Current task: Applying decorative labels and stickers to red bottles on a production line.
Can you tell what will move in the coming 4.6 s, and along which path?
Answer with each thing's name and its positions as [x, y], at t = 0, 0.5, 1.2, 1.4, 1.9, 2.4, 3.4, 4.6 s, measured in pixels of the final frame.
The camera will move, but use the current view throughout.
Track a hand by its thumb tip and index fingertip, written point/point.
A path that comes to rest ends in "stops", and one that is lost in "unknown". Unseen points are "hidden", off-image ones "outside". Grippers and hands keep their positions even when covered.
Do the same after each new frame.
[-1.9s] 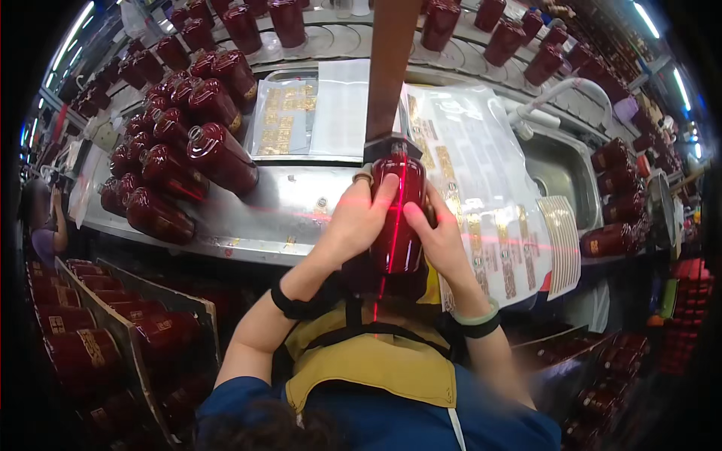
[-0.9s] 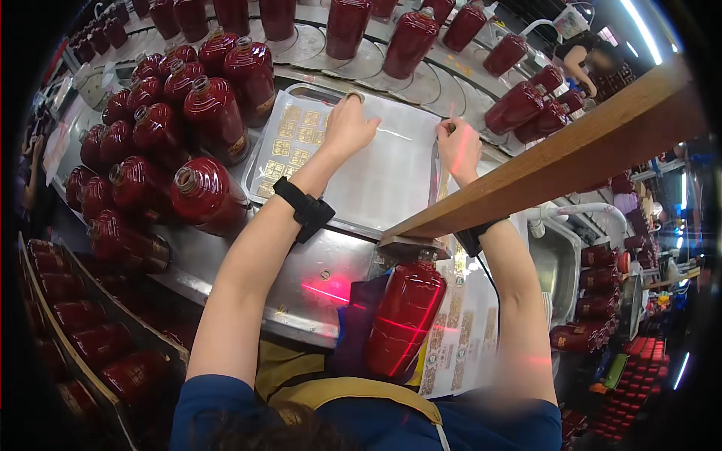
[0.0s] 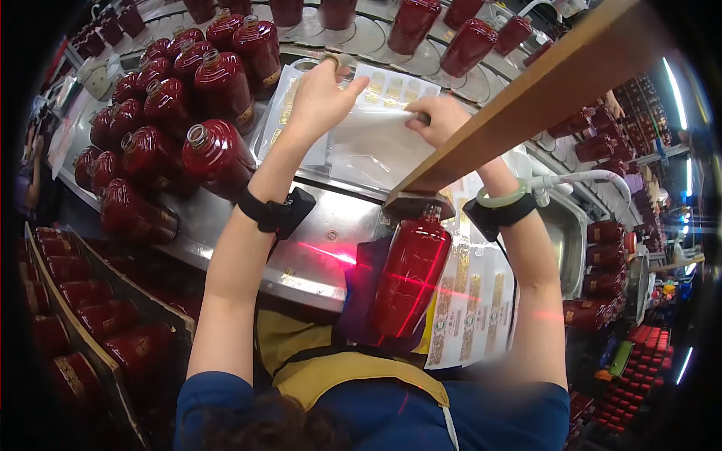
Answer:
red glass bottle: [411, 274] [411, 274] [411, 274] [411, 274] [411, 273] [423, 282] [416, 271] [419, 270]
translucent white cover sheet: [381, 144] [456, 126] [562, 377] [554, 362] hidden hidden hidden hidden
gold Chinese character decal: hidden hidden hidden hidden hidden [448, 287] [430, 267] [430, 266]
small dark green squeegee: [423, 117] hidden hidden hidden hidden [474, 275] [459, 250] [455, 273]
left hand: [365, 80]/[343, 70] [347, 135]/[345, 117] [333, 169]/[353, 161] [342, 170]/[357, 163] [380, 186]/[399, 156] [414, 275]/[392, 217] [420, 283]/[400, 227] [413, 257]/[397, 210]
right hand: [408, 124]/[407, 110] [500, 135]/[487, 120] [549, 393]/[550, 397] [529, 347]/[528, 350] [372, 335]/[440, 261] [445, 268]/[456, 235] [426, 238]/[432, 217] [421, 262]/[442, 228]

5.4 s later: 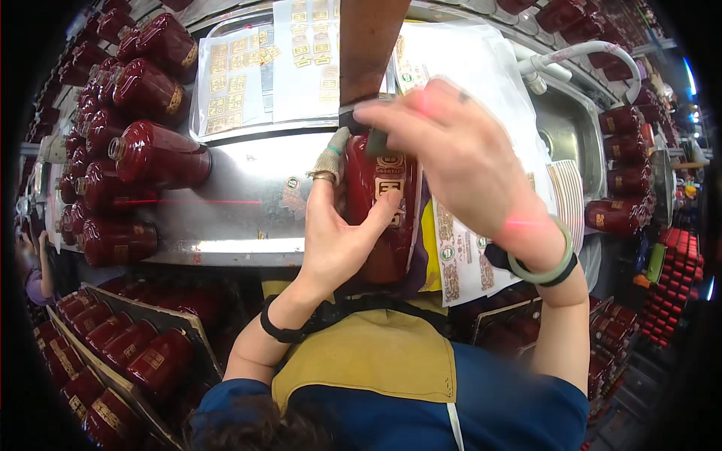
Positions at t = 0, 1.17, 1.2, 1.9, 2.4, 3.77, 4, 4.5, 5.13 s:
gold band decal with green emblem: hidden hidden hidden hidden hidden [483, 119] [518, 116] [530, 101] [390, 241]
small dark green squeegee: [380, 141] [443, 196] [444, 196] [411, 139] [373, 211] [492, 138] [529, 133] [524, 152] [498, 227]
left hand: [396, 192]/[350, 134] [377, 202]/[344, 139] [376, 202]/[344, 139] [375, 205]/[344, 145] [255, 218]/[298, 142] [300, 239]/[330, 152] [293, 229]/[329, 153] [284, 205]/[310, 147] [355, 238]/[376, 195]
right hand: [412, 140]/[371, 112] [396, 208]/[417, 146] [397, 208]/[417, 146] [430, 164]/[427, 126] [398, 222]/[384, 237] [493, 131]/[490, 120] [515, 129]/[515, 121] [537, 119]/[539, 126] [433, 248]/[436, 237]

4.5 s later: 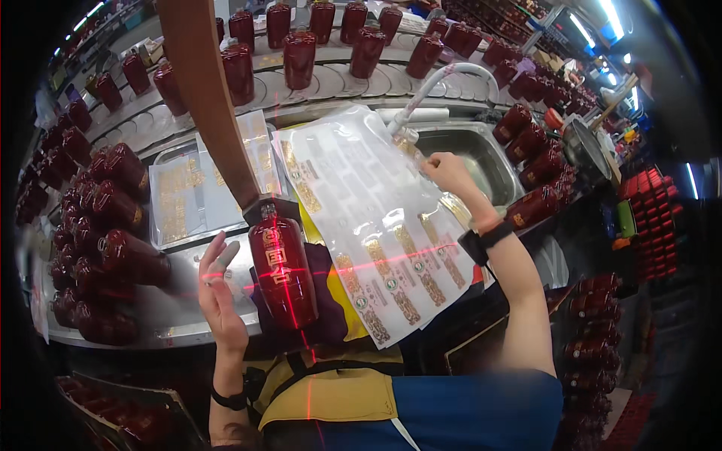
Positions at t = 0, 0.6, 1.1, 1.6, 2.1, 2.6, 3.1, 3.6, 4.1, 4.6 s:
gold band decal with green emblem: [411, 152] [275, 286] [294, 292] [295, 286] [297, 287] [297, 309] [296, 289] stops
small dark green squeegee: [399, 198] [336, 254] [350, 278] [350, 270] [350, 271] [355, 289] [346, 276] [346, 277] [347, 278] [350, 272]
left hand: [211, 276]/[226, 241] [255, 289]/[264, 260] [272, 297]/[264, 270] [268, 290]/[262, 270] [268, 291]/[262, 273] [268, 316]/[261, 290] [268, 291]/[261, 276] stops
right hand: [420, 165]/[427, 170] [293, 280]/[304, 276] [318, 287]/[327, 283] [321, 278]/[327, 279] [321, 280]/[327, 280] [324, 299]/[332, 295] [317, 282]/[324, 280] [315, 282]/[324, 279] [315, 283]/[324, 281] [321, 281]/[324, 273]

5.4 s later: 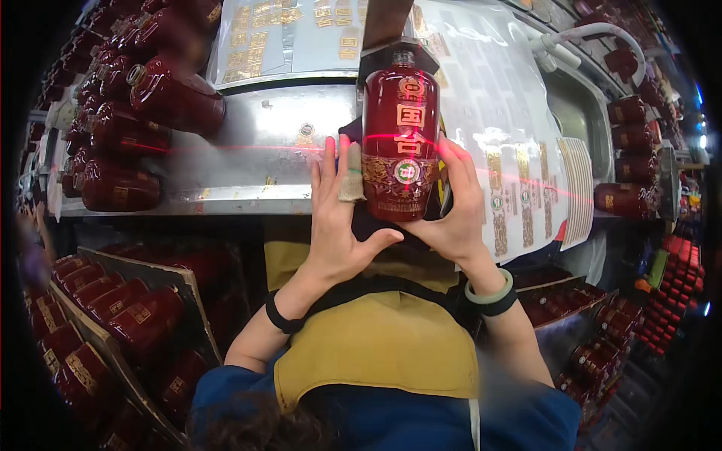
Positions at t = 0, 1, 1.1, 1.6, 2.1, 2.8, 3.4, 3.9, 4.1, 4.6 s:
gold band decal with green emblem: [406, 174] [392, 171] [390, 172] [388, 171] [402, 167] [396, 161] stops
small dark green squeegee: hidden [454, 180] [451, 180] [458, 168] [468, 162] [451, 169] [428, 191] [410, 224] [386, 251] [457, 186]
left hand: [408, 235]/[364, 149] [384, 203]/[369, 158] [384, 203]/[369, 158] [406, 212]/[420, 167] [391, 209]/[368, 132] [382, 170]/[361, 120] [377, 165]/[367, 128] [377, 169]/[362, 127] [388, 236]/[355, 119] [385, 206]/[359, 128]
right hand: [394, 208]/[439, 136] [407, 181]/[428, 135] [407, 177]/[426, 133] [470, 153]/[463, 127] [475, 151]/[471, 132] [411, 177]/[419, 135] [432, 218]/[425, 213] [437, 238]/[428, 227] [413, 254]/[400, 252] [465, 178]/[471, 157]

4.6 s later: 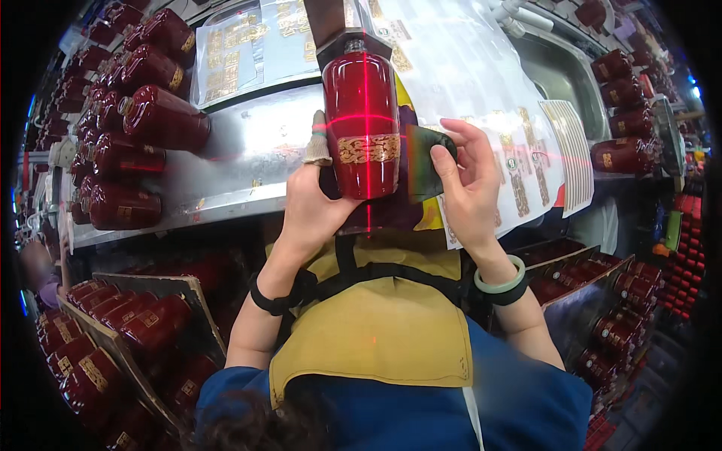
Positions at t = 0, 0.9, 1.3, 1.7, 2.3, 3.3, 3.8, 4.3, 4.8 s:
gold Chinese character decal: hidden hidden hidden hidden hidden [380, 96] [364, 99] [379, 97] [350, 98]
small dark green squeegee: [429, 160] [390, 144] [338, 195] [375, 101] [389, 128] [368, 107] [356, 176] [364, 174] [378, 174]
left hand: [365, 192]/[329, 121] [364, 185]/[351, 132] [364, 184]/[324, 116] [362, 187]/[322, 118] [365, 184]/[334, 122] [361, 191]/[321, 126] [361, 186]/[327, 123] stops
right hand: [435, 151]/[438, 129] [394, 144]/[394, 123] [370, 199]/[358, 194] [387, 112]/[386, 103] [415, 143]/[406, 138] [386, 125]/[377, 114] [385, 189]/[370, 193] [394, 195]/[378, 181] [400, 200]/[385, 191]

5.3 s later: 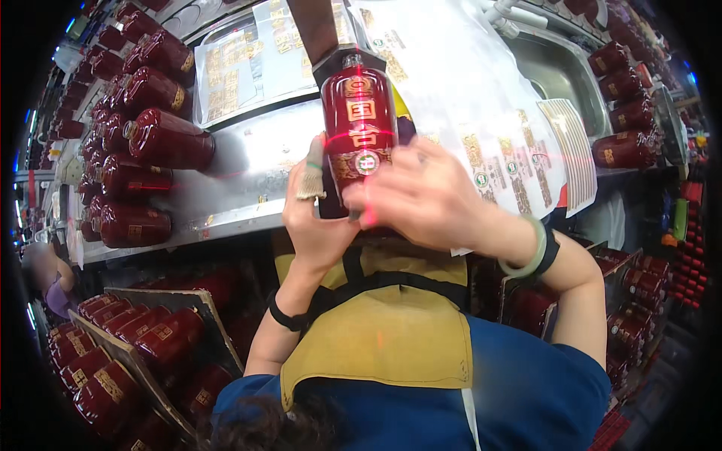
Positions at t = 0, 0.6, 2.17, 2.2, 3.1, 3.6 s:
gold Chinese character decal: [360, 110] [349, 115] hidden hidden [345, 113] hidden
small dark green squeegee: [354, 206] [363, 64] [384, 152] [387, 160] [380, 162] [374, 186]
left hand: [372, 197]/[324, 140] [369, 200]/[301, 138] [363, 196]/[332, 145] [364, 194]/[328, 142] [360, 198]/[319, 138] [357, 197]/[328, 141]
right hand: [385, 213]/[379, 201] [370, 72]/[366, 53] [400, 160]/[399, 147] [400, 167]/[398, 154] [409, 178]/[395, 171] [404, 201]/[387, 189]

